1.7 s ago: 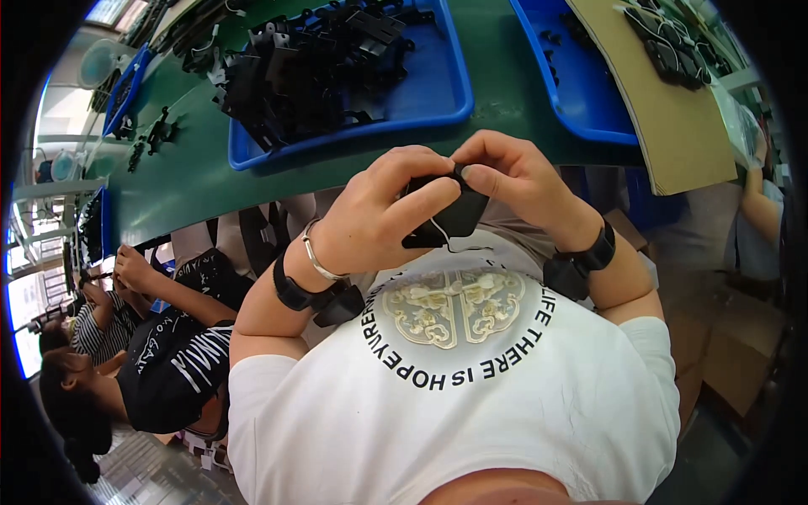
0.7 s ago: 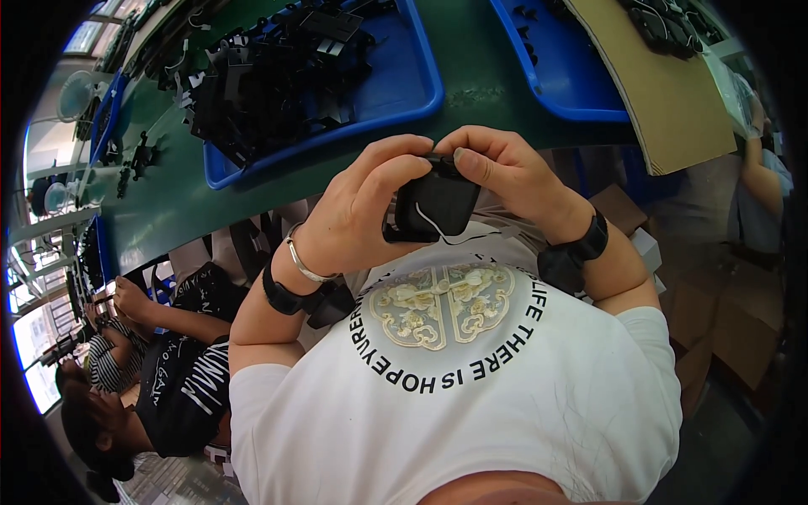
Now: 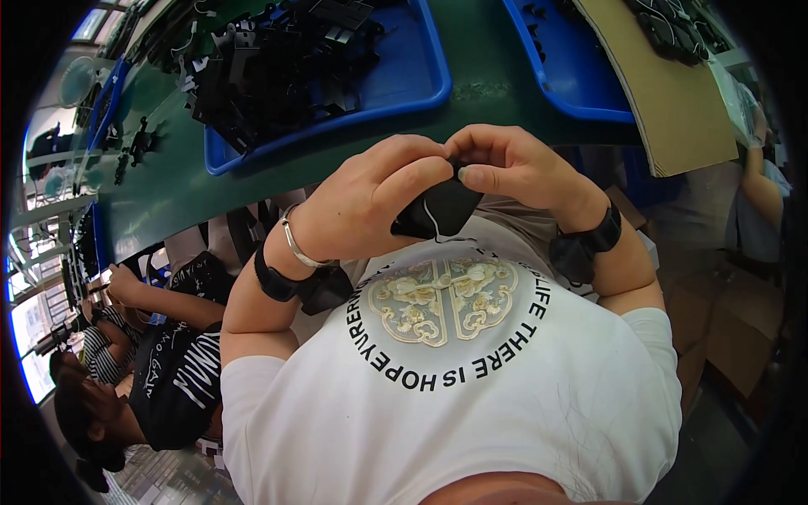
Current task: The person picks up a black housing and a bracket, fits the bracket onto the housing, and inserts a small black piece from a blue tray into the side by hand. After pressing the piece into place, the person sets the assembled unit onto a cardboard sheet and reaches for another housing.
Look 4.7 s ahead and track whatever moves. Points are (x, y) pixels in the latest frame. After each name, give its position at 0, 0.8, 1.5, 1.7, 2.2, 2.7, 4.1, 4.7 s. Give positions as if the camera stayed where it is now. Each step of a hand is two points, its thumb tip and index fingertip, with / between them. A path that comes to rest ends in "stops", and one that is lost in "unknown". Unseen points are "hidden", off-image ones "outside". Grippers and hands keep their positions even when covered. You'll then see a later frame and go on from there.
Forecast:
black housing with fitted bracket and white wire: (439, 206) (437, 102) (411, 82) (382, 69) outside outside outside outside
black housing with white wire: (667, 40) (667, 40) (667, 40) (667, 40) (667, 40) (667, 40) (675, 72) (338, 276)
left hand: (425, 228)/(456, 162) (380, 93)/(408, 76) (353, 80)/(384, 63) (321, 76)/(353, 53) (281, 187)/(279, 115) (320, 220)/(316, 220) (326, 178)/(326, 176) (333, 282)/(335, 166)
right hand: (462, 174)/(443, 162) (486, 83)/(462, 49) (467, 57)/(434, 38) (434, 37)/(403, 23) outside outside (655, 70)/(680, 69) (355, 266)/(324, 218)

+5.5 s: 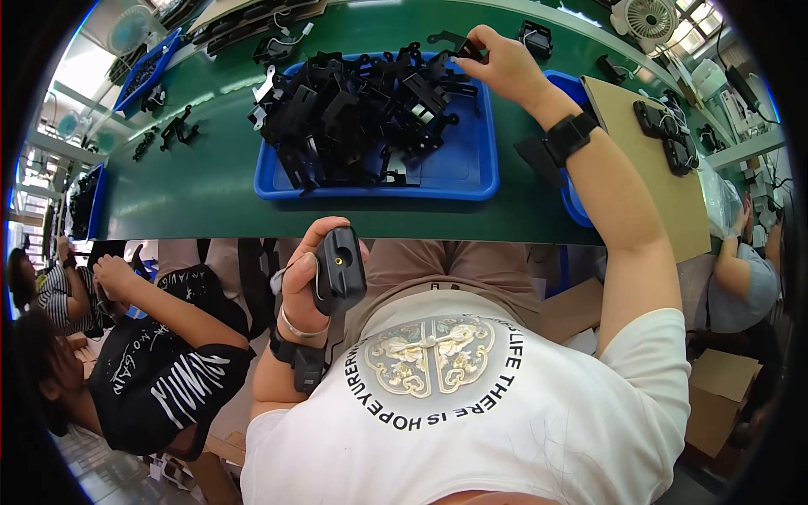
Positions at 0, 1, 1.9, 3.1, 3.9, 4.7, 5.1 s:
black housing with white wire: (338, 269) (393, 232) (404, 250) (419, 231) (386, 241) (401, 259) (402, 253)
black U-shaped bracket: (460, 48) (443, 286) (442, 296) (446, 270) (409, 285) (419, 304) (417, 301)
left hand: (308, 257)/(347, 218) (364, 241)/(370, 198) (381, 256)/(391, 223) (396, 235)/(393, 201) (392, 256)/(379, 202) (406, 279)/(400, 219) (404, 272)/(397, 214)
right hand: (459, 66)/(469, 49) (460, 284)/(450, 284) (445, 305)/(444, 289) (444, 285)/(445, 284) (541, 212)/(552, 194) (559, 181)/(558, 168) (582, 186)/(579, 179)

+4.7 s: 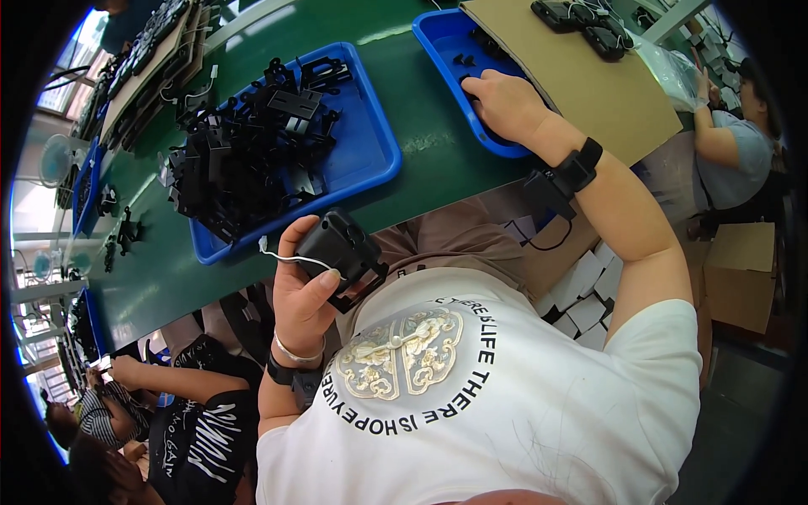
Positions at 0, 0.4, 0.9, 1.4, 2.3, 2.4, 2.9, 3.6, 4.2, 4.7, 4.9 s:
black housing with white wire: (336, 250) (327, 247) (335, 254) (343, 253) (341, 248) (336, 249) (331, 243) (334, 243) (329, 229) stops
small black knob screw: hidden (486, 80) (378, 232) (379, 239) (377, 233) (371, 234) (367, 217) (370, 227) (371, 207) (374, 214) (374, 213)
left hand: (332, 269)/(312, 214) (327, 264)/(308, 210) (344, 278)/(315, 215) (352, 277)/(326, 215) (357, 275)/(327, 210) (357, 276)/(324, 209) (362, 266)/(315, 208) (358, 262)/(314, 210) (354, 250)/(312, 198) (358, 253)/(313, 198) (358, 256)/(314, 200)
right hand: (476, 100)/(470, 87) (485, 89)/(479, 83) (394, 238)/(374, 220) (396, 238)/(381, 229) (390, 230)/(375, 218) (385, 232)/(372, 225) (371, 210)/(370, 209) (372, 224)/(377, 218) (378, 217)/(374, 202) (383, 226)/(376, 202) (381, 226)/(378, 205)

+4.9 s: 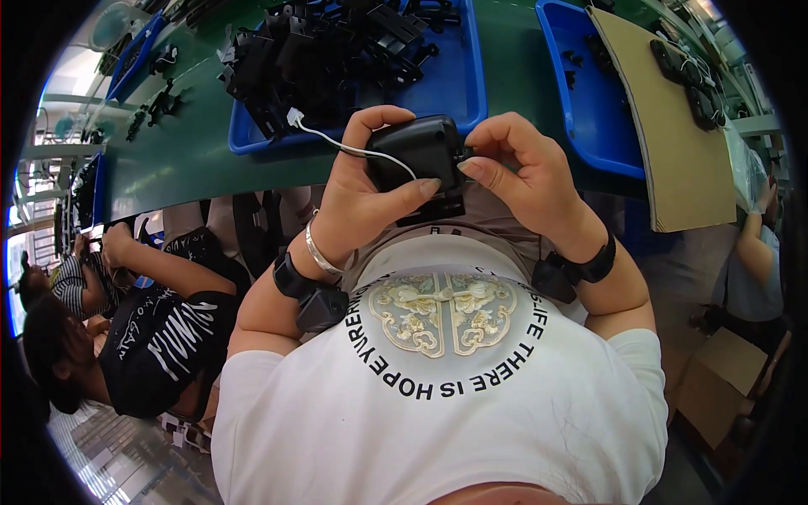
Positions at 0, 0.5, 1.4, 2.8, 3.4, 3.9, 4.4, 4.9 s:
black housing with white wire: (415, 157) (419, 162) (413, 155) (419, 162) (417, 159) (425, 164) (436, 170) (433, 165)
black U-shaped bracket: (431, 213) (435, 218) (429, 208) (435, 210) (436, 207) (440, 212) (448, 215) (452, 214)
left hand: (434, 191)/(408, 117) (438, 192)/(413, 120) (434, 183)/(405, 118) (438, 183)/(413, 124) (438, 189)/(413, 127) (447, 197)/(424, 133) (448, 189)/(425, 129) (448, 189)/(420, 128)
right hand: (467, 170)/(471, 149) (465, 156)/(468, 155) (464, 155)/(470, 147) (462, 154)/(473, 145) (461, 150)/(458, 132) (471, 146)/(459, 134) (474, 138)/(461, 135) (476, 149)/(465, 141)

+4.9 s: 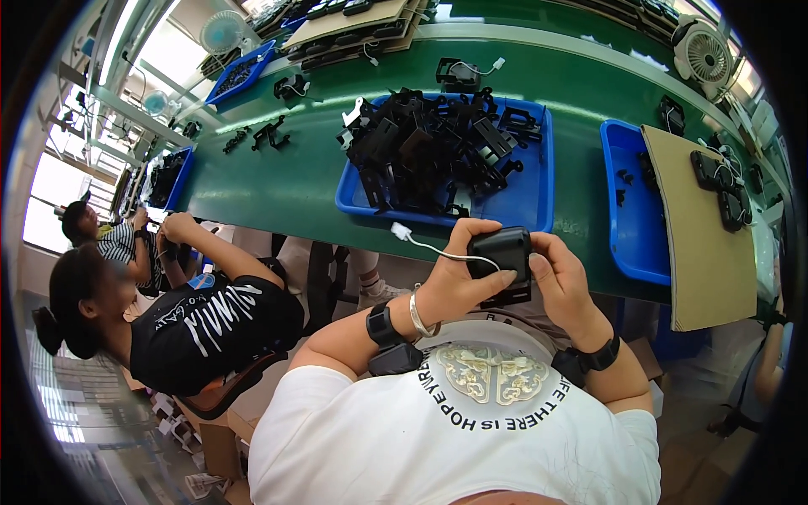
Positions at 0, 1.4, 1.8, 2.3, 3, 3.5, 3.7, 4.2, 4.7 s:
black housing with white wire: (499, 256) (492, 255) (494, 261) (493, 260) (486, 298) (480, 265) (483, 260) stops
black U-shaped bracket: (506, 298) (501, 300) (500, 305) (492, 304) (498, 319) (473, 221) (474, 217) (478, 223) (482, 228)
small black knob screw: (533, 254) hidden hidden (507, 246) hidden hidden hidden hidden hidden
small black knob screw: hidden hidden hidden hidden hidden hidden (584, 237) (520, 266) (520, 266)
left hand: (506, 277)/(494, 225) (501, 278)/(489, 225) (503, 283)/(492, 229) (488, 273)/(475, 213) (475, 306)/(485, 266) (457, 266)/(481, 239) (470, 255)/(482, 231) (478, 263)/(478, 235) (488, 269)/(482, 231)
right hand: (534, 249)/(525, 241) (527, 247)/(514, 246) (521, 246)/(510, 237) (514, 276)/(514, 242) (616, 195)/(611, 184) (645, 185)/(650, 186) (589, 243)/(584, 226) (515, 280)/(528, 257) (515, 274)/(529, 267)

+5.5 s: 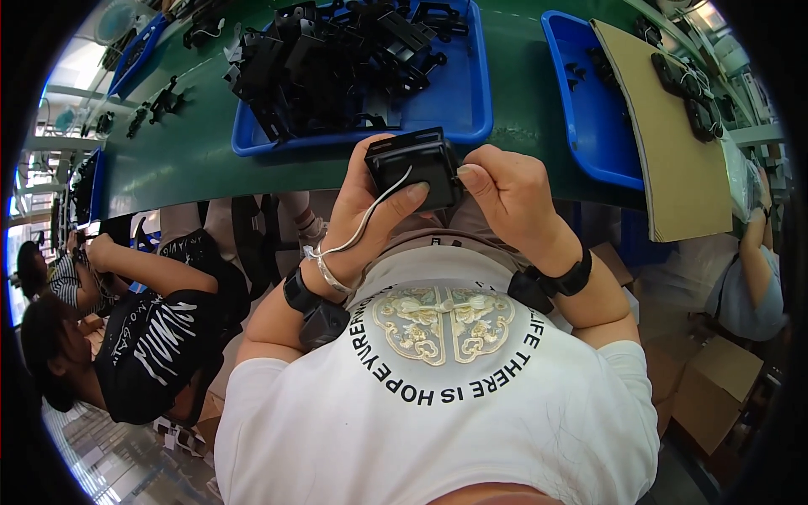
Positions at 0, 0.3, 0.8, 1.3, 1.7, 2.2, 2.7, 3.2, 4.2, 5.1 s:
black housing with white wire: (415, 174) (417, 168) (415, 174) (416, 177) (416, 164) (426, 163) (406, 155) (404, 156) (386, 140) (393, 137)
black U-shaped bracket: (405, 140) (407, 134) (408, 141) (410, 144) (407, 132) (421, 132) (391, 121) (388, 123) (355, 126) (368, 125)
small black knob screw: (461, 170) (465, 166) (462, 171) (461, 171) (466, 165) (474, 164) (456, 151) (455, 148) (428, 125) (430, 122)
left hand: (421, 187)/(400, 139) (422, 182)/(402, 137) (422, 187)/(406, 139) (420, 190)/(404, 145) (422, 182)/(406, 132) (434, 183)/(416, 130) (413, 169)/(391, 118) (417, 172)/(397, 122) (396, 156)/(363, 117) (405, 154)/(364, 121)
right hand: (461, 176)/(466, 161) (468, 169)/(473, 158) (465, 181)/(472, 170) (458, 168)/(466, 170) (465, 161)/(468, 166) (477, 158)/(478, 158) (481, 149)/(466, 150) (482, 162)/(464, 122) (438, 203)/(432, 118) (435, 214)/(438, 115)

